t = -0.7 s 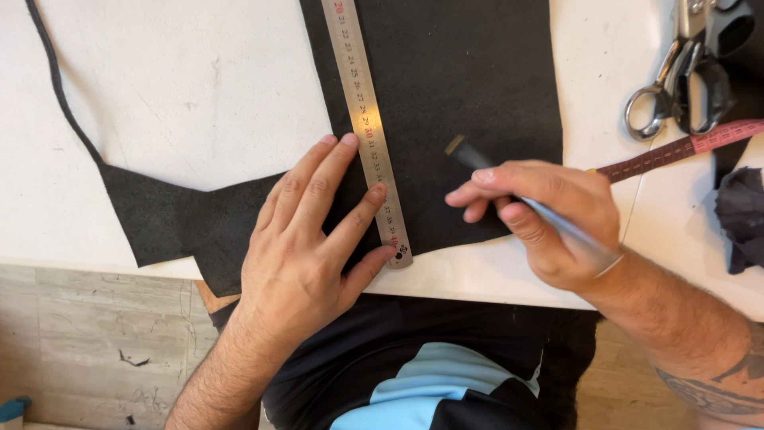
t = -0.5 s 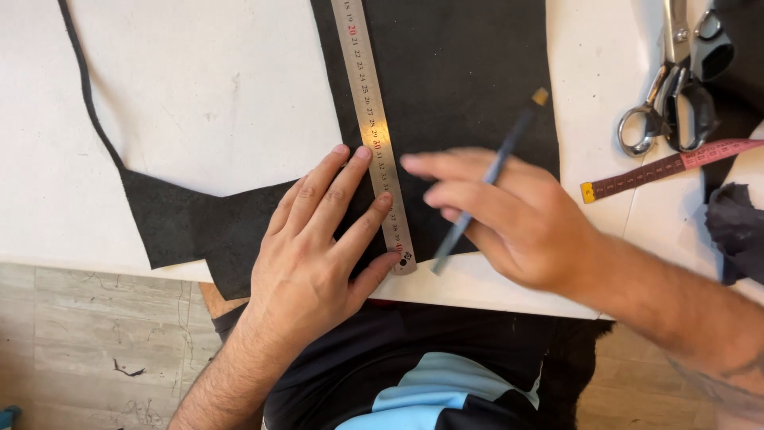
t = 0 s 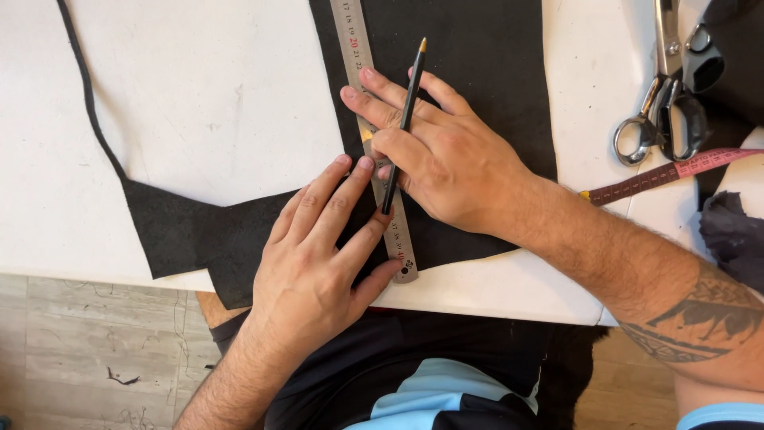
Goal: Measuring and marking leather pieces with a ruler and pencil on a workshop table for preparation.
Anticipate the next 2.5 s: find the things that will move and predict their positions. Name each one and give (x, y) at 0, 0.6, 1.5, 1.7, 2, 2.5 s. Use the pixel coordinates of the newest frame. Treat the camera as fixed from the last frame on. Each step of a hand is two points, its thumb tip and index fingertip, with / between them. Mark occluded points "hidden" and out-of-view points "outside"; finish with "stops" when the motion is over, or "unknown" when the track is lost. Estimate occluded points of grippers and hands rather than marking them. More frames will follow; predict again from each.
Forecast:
black marking pen: (405, 125) (580, 167) (463, 240) (457, 222) (439, 114) hidden
right hand: (380, 151)/(349, 113) (556, 178)/(499, 146) (427, 253)/(426, 250) (418, 235)/(421, 233) (393, 134)/(399, 146) unknown

